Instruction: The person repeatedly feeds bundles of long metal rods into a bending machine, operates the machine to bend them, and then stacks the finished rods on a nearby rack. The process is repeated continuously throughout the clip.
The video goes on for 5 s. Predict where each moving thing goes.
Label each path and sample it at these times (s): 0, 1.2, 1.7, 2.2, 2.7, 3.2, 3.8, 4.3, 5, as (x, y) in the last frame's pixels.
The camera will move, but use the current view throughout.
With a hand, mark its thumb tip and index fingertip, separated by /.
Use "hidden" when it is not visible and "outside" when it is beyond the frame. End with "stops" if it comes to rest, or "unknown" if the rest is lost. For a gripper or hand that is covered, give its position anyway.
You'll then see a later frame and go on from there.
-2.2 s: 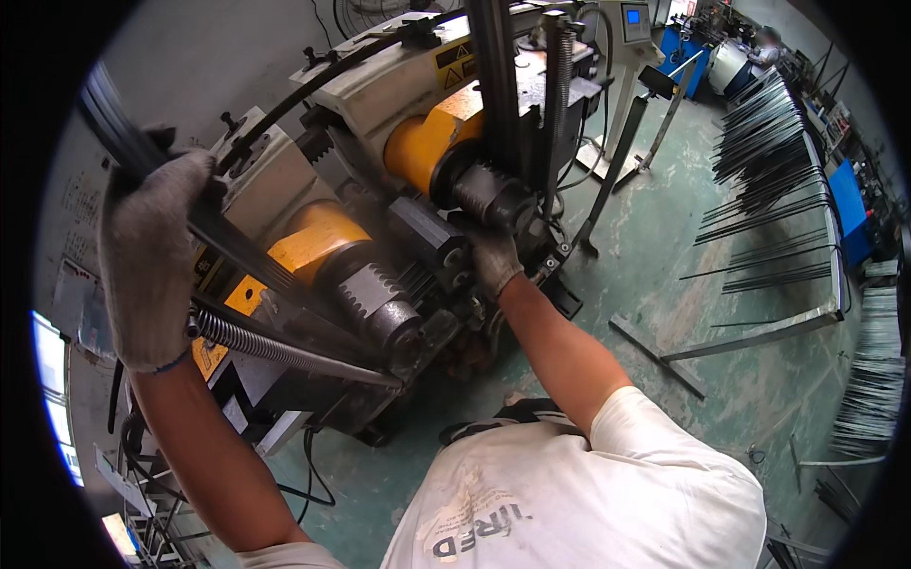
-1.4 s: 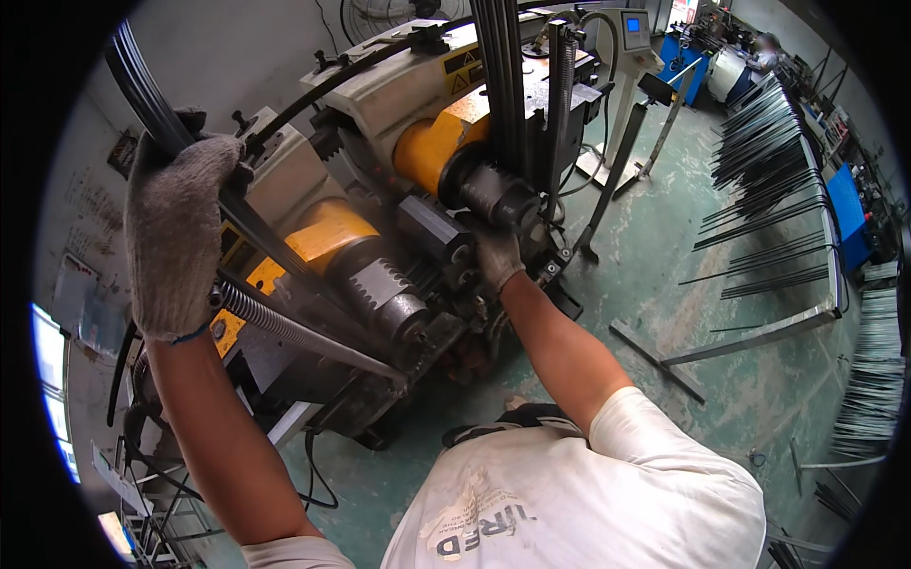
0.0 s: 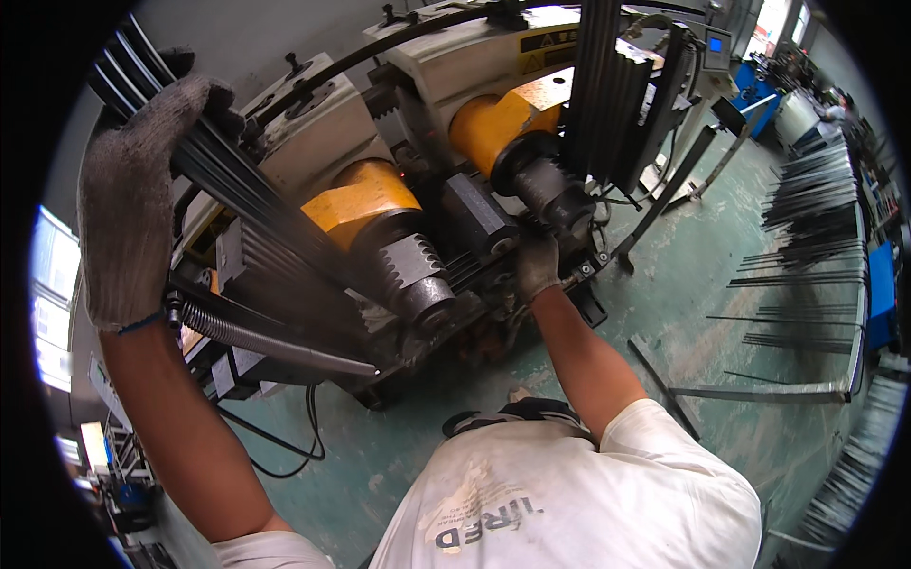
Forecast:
bundle of dark metal rods: (481, 263) (514, 287) outside outside hidden hidden hidden hidden hidden
left hand: (196, 121)/(215, 87) (165, 264)/(153, 260) outside unknown
right hand: (506, 238)/(502, 222) (521, 234)/(509, 233) (404, 444)/(402, 437) outside unknown

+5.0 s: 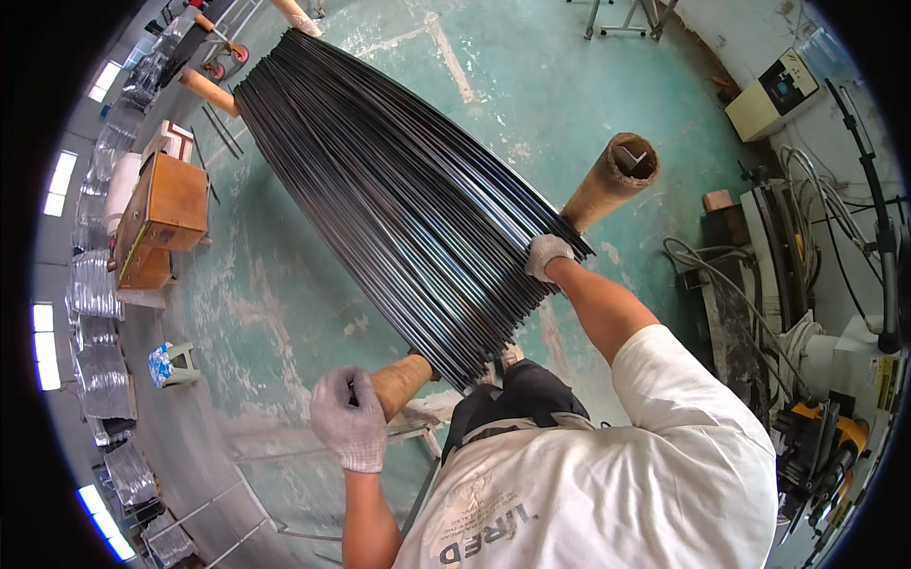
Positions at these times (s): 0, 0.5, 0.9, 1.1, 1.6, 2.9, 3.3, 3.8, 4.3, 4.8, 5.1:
bundle of dark metal rods: (444, 154) (409, 173) (386, 196) (383, 201) (392, 212) (650, 458) (765, 460) (806, 447) (816, 462) (809, 468) (807, 468)
left hand: (360, 375)/(355, 375) (364, 392)/(361, 393) (365, 394)/(363, 395) (369, 400)/(363, 397) (480, 423)/(476, 419) (651, 334)/(656, 321) (811, 406)/(814, 393) (844, 262)/(841, 268) (831, 277)/(829, 288) (841, 312)/(840, 317) (835, 292)/(835, 295)
right hand: (533, 264)/(538, 257) (497, 286)/(510, 285) (479, 345)/(494, 334) (476, 346)/(488, 335) (490, 341)/(503, 343) (670, 538)/(674, 536) (736, 504)/(743, 496) (780, 509)/(781, 504) (807, 498)/(809, 490) (811, 472)/(808, 475) (809, 488)/(807, 480)

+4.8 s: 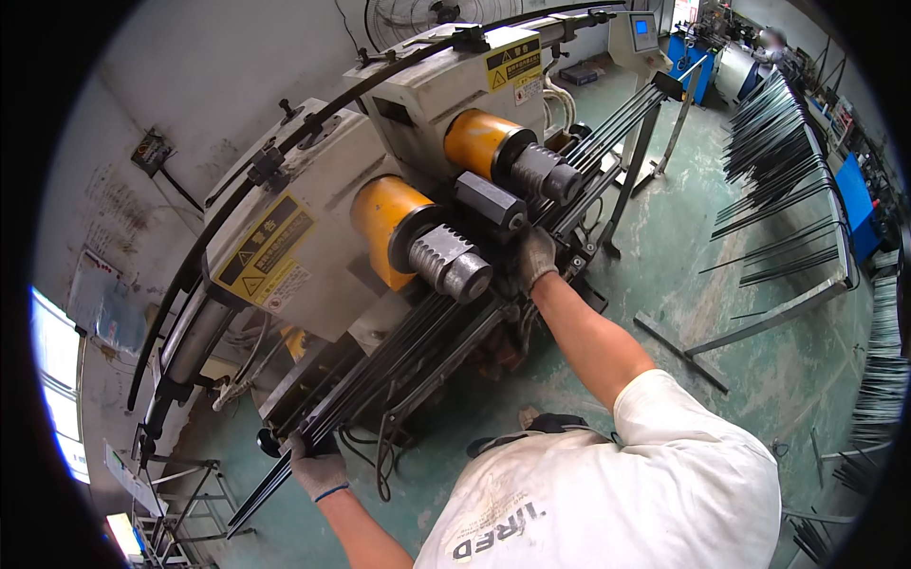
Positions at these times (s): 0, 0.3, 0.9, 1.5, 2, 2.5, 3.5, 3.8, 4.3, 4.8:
bundle of dark metal rods: (491, 270) (494, 266) (504, 270) (443, 303) (439, 304) (428, 322) (535, 274) (535, 274) (517, 255) (513, 237)
left hand: (287, 435)/(292, 426) (281, 439)/(283, 427) (294, 433)/(297, 419) (284, 450)/(289, 433) (235, 519)/(241, 506) (228, 513)/(236, 496) (306, 512)/(318, 491) (378, 444)/(366, 434) (347, 431)/(356, 416) (313, 398)/(323, 382)
right hand: (495, 238)/(503, 231) (519, 225)/(510, 235) (563, 261)/(554, 261) (522, 341)/(519, 343) (531, 394)/(531, 395) (529, 399)/(530, 404) (532, 370)/(535, 369) (563, 329)/(566, 334) (550, 348)/(553, 351) (537, 235)/(535, 235)

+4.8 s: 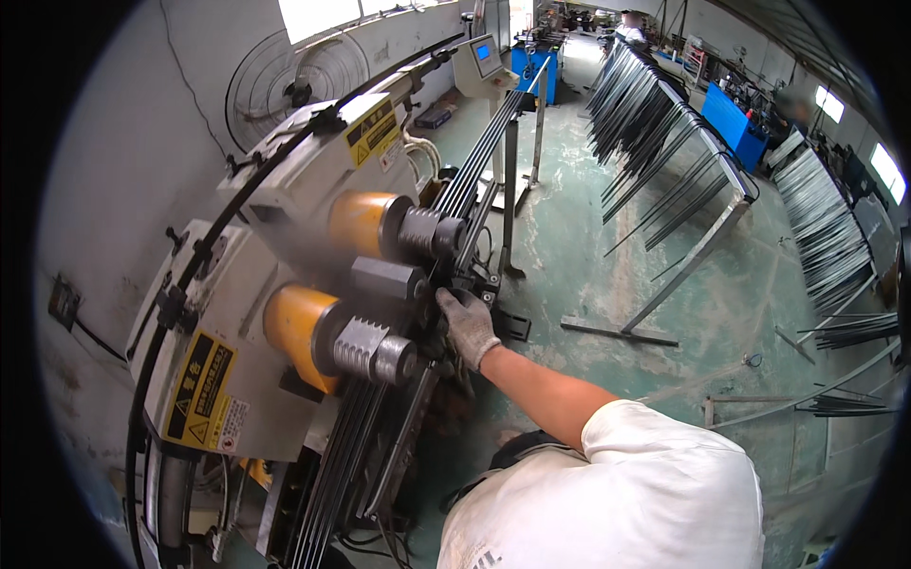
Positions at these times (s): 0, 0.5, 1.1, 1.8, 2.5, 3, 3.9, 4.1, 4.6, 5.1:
bundle of dark metal rods: (420, 302) (414, 304) (402, 322) (390, 307) (388, 304) (389, 305) (410, 332) (409, 342) (415, 339) (472, 335)
left hand: (305, 523)/(306, 504) (225, 472)/(211, 455) (133, 370)/(107, 356) (198, 222)/(173, 206) (198, 219)/(173, 201) (169, 187)/(155, 176) (195, 263)/(169, 237) (201, 265)/(175, 241) (204, 287)/(207, 268) outside
right hand: (442, 293)/(440, 293) (416, 276)/(410, 280) (398, 268)/(397, 263) (398, 271)/(391, 261) (397, 270)/(392, 258) (393, 277)/(382, 271) (411, 295)/(398, 291) (415, 297)/(402, 288) (424, 299)/(407, 292) (466, 315)/(452, 323)

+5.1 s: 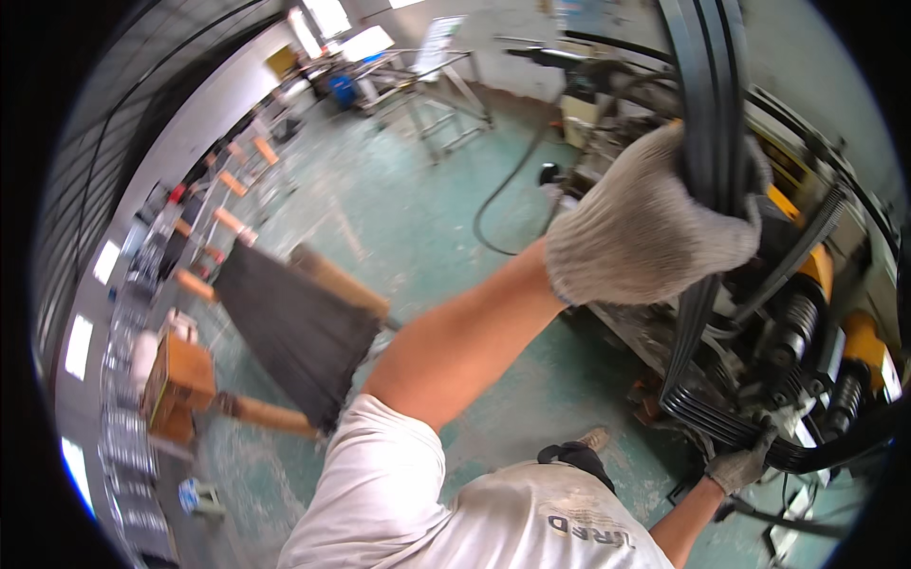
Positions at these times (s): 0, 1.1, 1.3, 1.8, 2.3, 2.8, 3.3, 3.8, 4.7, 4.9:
bundle of dark metal rods: (740, 434) (172, 499) (124, 534) hidden hidden hidden hidden hidden hidden hidden
bundle of dark metal rods: hidden hidden hidden hidden hidden hidden (294, 304) (284, 306) (296, 346) (297, 351)
left hand: (749, 236)/(739, 212) outside unknown
right hand: (776, 425)/(769, 413) (150, 433)/(155, 423) unknown

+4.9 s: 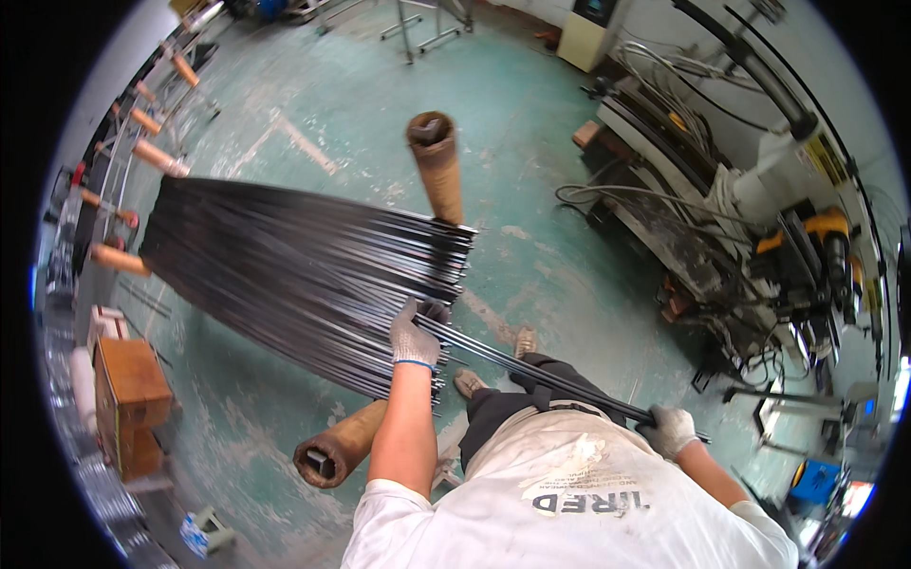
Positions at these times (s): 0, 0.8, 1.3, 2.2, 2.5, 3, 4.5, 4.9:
bundle of dark metal rods: (384, 302) (727, 257) (783, 242) (811, 270) (814, 276) (794, 299) (799, 255) (792, 304)
left hand: (412, 301)/(425, 303) (700, 177)/(691, 162) (678, 86)/(681, 90) (737, 134)/(744, 143) (722, 126)/(727, 133) (726, 132)/(732, 138) (635, 48)/(638, 54) (614, 43)/(621, 51)
right hand: (643, 425)/(654, 420) (756, 323)/(756, 311) (815, 319)/(811, 314) (820, 290)/(817, 290) (829, 296)/(825, 291) (811, 329)/(804, 326) (721, 338)/(713, 344) (721, 322)/(715, 329)

